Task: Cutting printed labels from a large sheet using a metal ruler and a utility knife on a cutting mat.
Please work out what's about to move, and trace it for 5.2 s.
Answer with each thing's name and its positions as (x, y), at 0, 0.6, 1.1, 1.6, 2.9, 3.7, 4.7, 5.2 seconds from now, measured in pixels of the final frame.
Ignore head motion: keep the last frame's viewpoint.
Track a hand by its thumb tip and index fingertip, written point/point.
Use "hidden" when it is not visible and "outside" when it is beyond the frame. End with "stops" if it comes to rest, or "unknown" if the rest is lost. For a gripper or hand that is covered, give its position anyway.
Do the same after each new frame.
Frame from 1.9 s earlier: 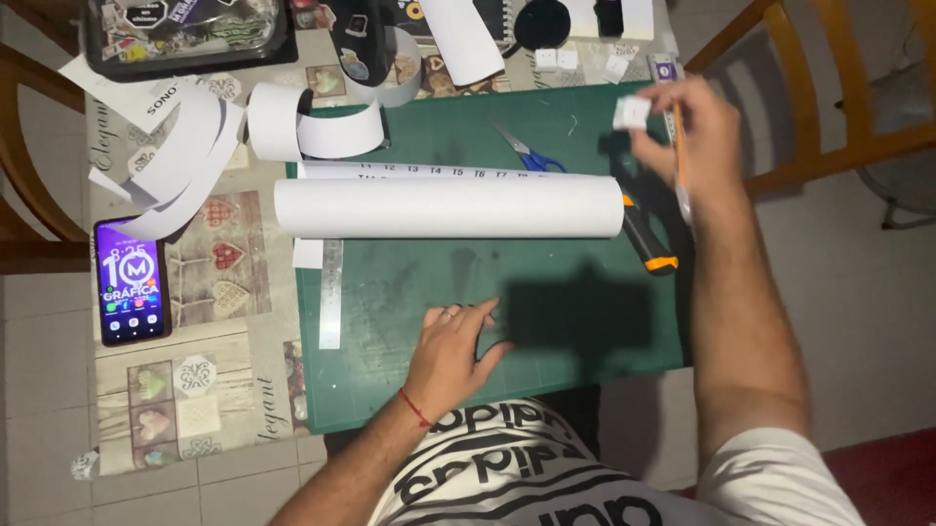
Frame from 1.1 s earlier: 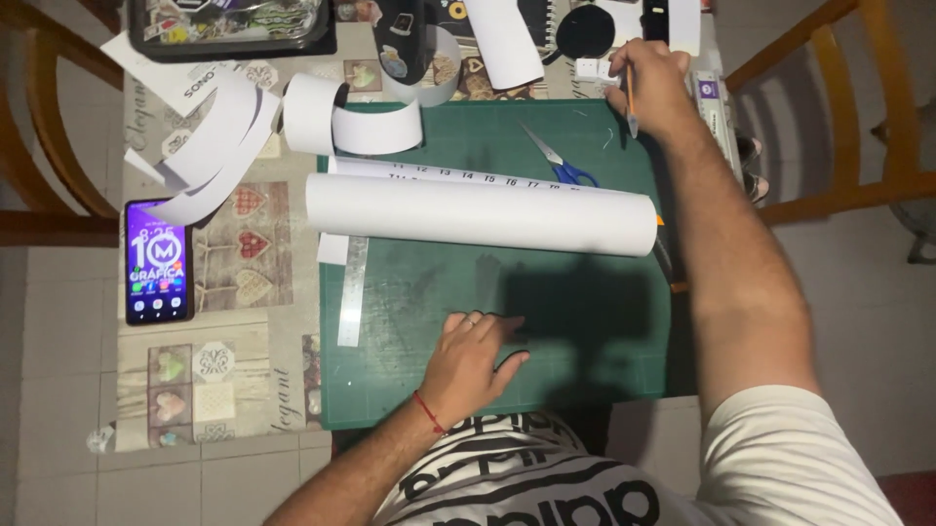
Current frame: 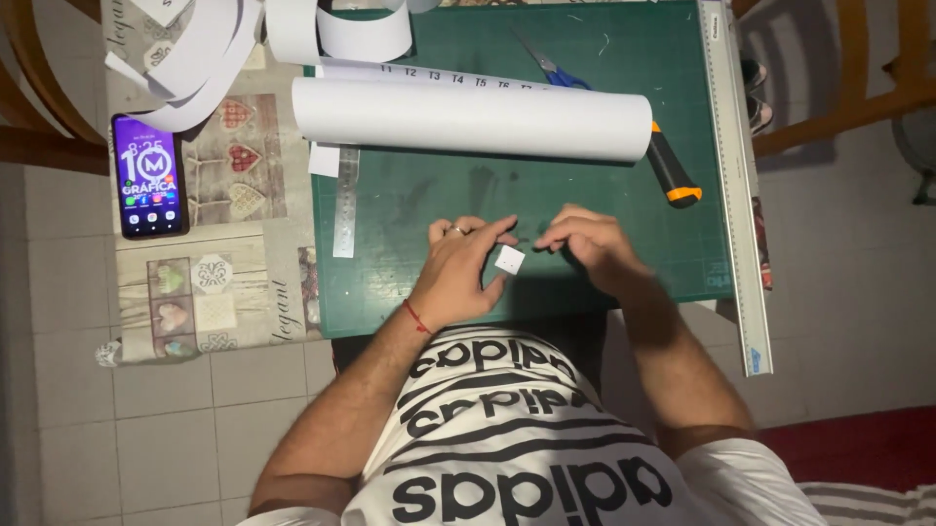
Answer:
orange ballpoint pen: (589, 268) (578, 250) (577, 246) (577, 248) (573, 257) (574, 270) (648, 3) outside
small white paper square: (509, 259) (503, 250) (501, 251) (502, 250) (501, 248) (508, 249) outside outside
left hand: (502, 281)/(514, 220) (510, 271)/(500, 213) (510, 271)/(501, 216) (509, 270)/(503, 217) (506, 271)/(503, 219) (508, 273)/(501, 211) (515, 256)/(507, 223) (517, 255)/(507, 223)
right hand: (568, 235)/(543, 249) (510, 259)/(522, 251) (513, 255)/(523, 251) (511, 255)/(523, 251) (507, 262)/(527, 258) (514, 264)/(522, 251) outside outside

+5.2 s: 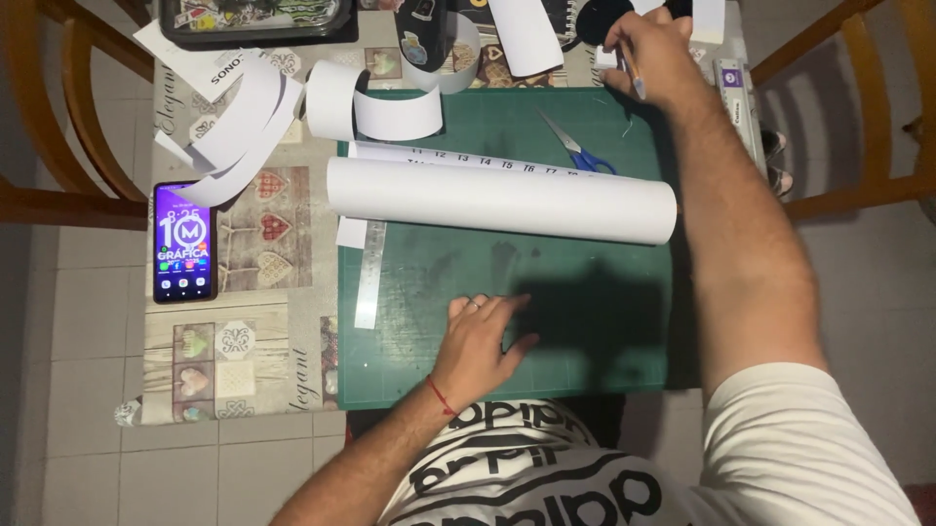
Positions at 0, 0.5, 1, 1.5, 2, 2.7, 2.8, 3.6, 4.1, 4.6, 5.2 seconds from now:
orange ballpoint pen: (632, 69) (646, 268) (617, 287) (597, 301) (595, 305) stops
small white paper square: (605, 57) (576, 228) (529, 319) stops
right hand: (605, 79)/(608, 47) (579, 246)/(597, 230) (587, 313)/(561, 315) (542, 321)/(542, 317) (539, 320)/(541, 315) (539, 320)/(543, 318) (538, 321)/(541, 318) (538, 321)/(544, 320) (541, 321)/(544, 321) (537, 320)/(542, 319) (532, 322)/(544, 321)

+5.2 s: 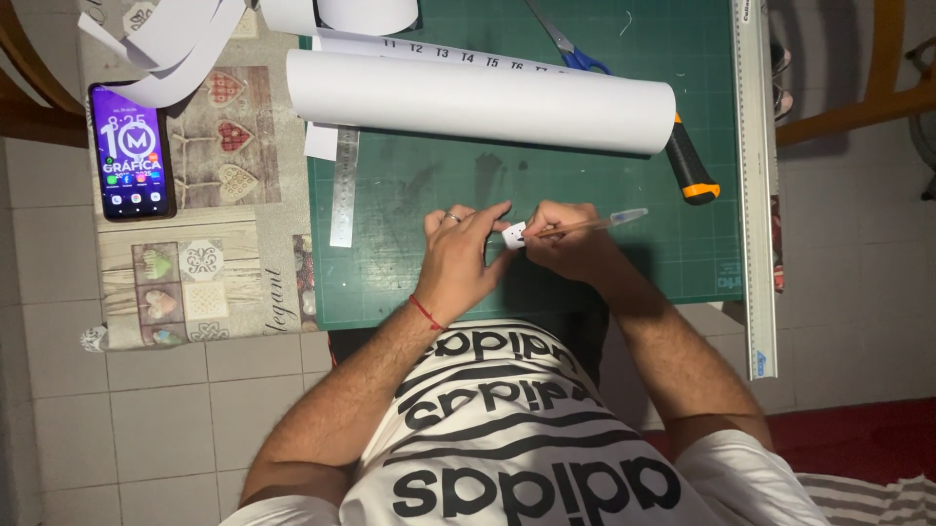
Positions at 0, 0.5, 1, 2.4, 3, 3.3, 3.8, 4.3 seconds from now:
orange ballpoint pen: (586, 225) (571, 257) hidden outside outside stops
small white paper square: (513, 235) (514, 239) (632, 151) hidden outside stops
large white sheet of printed labels: (480, 98) (480, 98) (480, 98) (480, 98) (480, 98) (480, 98) (480, 136) (481, 206)
blue-handled scissors: (569, 51) (569, 51) (569, 51) (569, 51) (559, 36) (583, 24) (609, 54) (609, 54)
left hand: (507, 256)/(509, 207) (502, 258)/(506, 204) (512, 259)/(497, 190) (515, 248)/(501, 198) (517, 249)/(506, 201) (516, 249)/(508, 205) (511, 249)/(511, 220) (535, 261)/(515, 219)
right hand: (519, 239)/(531, 238) (522, 252)/(530, 230) (632, 163)/(677, 160) outside (556, 69)/(579, 50) (582, 42)/(597, 23) (551, 217)/(568, 158) (561, 283)/(555, 231)

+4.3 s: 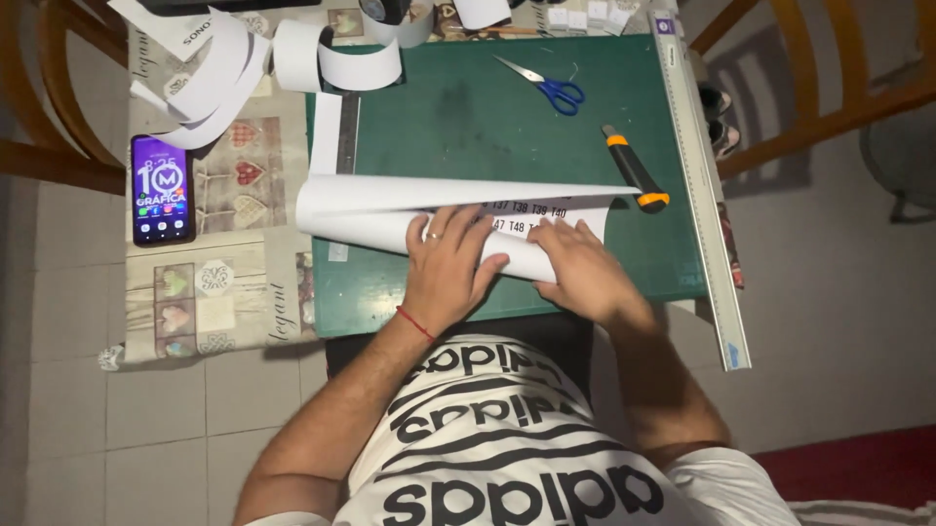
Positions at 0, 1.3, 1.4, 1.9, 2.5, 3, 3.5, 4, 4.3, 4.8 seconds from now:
large white sheet of printed labels: (465, 219) (450, 234) (452, 235) (461, 202) (459, 199) (477, 185) (450, 228) (440, 185) (431, 214) (447, 214)
left hand: (510, 255)/(492, 221) (474, 248)/(465, 151) (472, 239)/(466, 146) (494, 100)/(489, 105) (487, 156)/(502, 98) (424, 87)/(417, 92) (366, 119)/(361, 137) (321, 149)/(331, 155) (318, 207)/(299, 183) (474, 235)/(485, 178)
right hand: (541, 287)/(532, 240) (547, 344)/(537, 310) (546, 345)/(538, 318) (540, 329)/(521, 321) (543, 319)/(513, 314) (588, 296)/(564, 286) (543, 265)/(566, 285) (525, 304)/(532, 276) (547, 295)/(542, 264) (557, 269)/(539, 239)

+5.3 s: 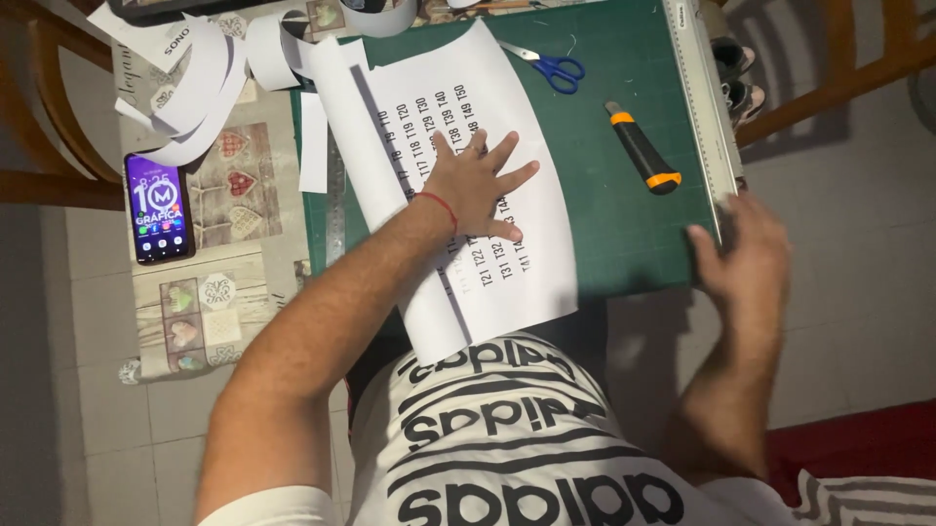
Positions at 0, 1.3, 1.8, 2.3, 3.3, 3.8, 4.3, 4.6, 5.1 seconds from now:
large white sheet of printed labels: (453, 197) (437, 197) (432, 195) (431, 189) (439, 194) stops
long metal ruler with purple sticker: (718, 175) (498, 255) (519, 232) (514, 213) (523, 173) (521, 136) (527, 120) stops
left hand: (526, 241)/(538, 166) (531, 220)/(511, 147) (447, 138)/(436, 122) (475, 164)/(419, 85) (456, 171)/(417, 89) stops
right hand: (695, 228)/(726, 196) (560, 369)/(555, 310) (555, 337)/(582, 299) (551, 314)/(547, 294) (566, 277)/(562, 271) (567, 266)/(565, 259) (570, 249)/(566, 254) stops

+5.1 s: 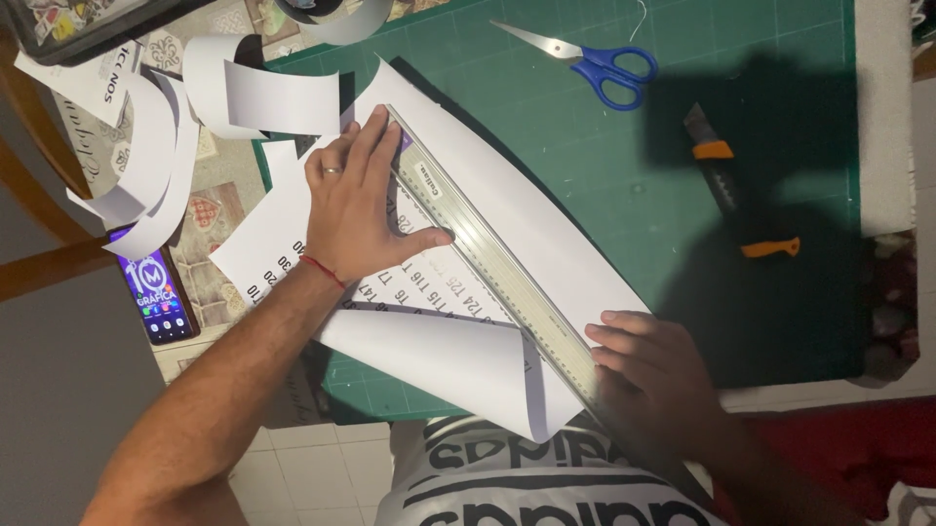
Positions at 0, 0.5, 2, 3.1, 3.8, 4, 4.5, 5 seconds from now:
left hand: (451, 245)/(394, 126) (450, 242)/(392, 125) (449, 252)/(384, 130) (446, 241)/(379, 127) (448, 241)/(380, 132) (447, 240)/(379, 129) (445, 244)/(380, 133) (445, 246)/(374, 139)
right hand: (603, 366)/(597, 364) (598, 367)/(595, 364) (587, 345)/(590, 352) (585, 350)/(584, 348) (583, 352)/(581, 346) (581, 353)/(581, 344) (582, 353)/(581, 348) (593, 386)/(607, 386)

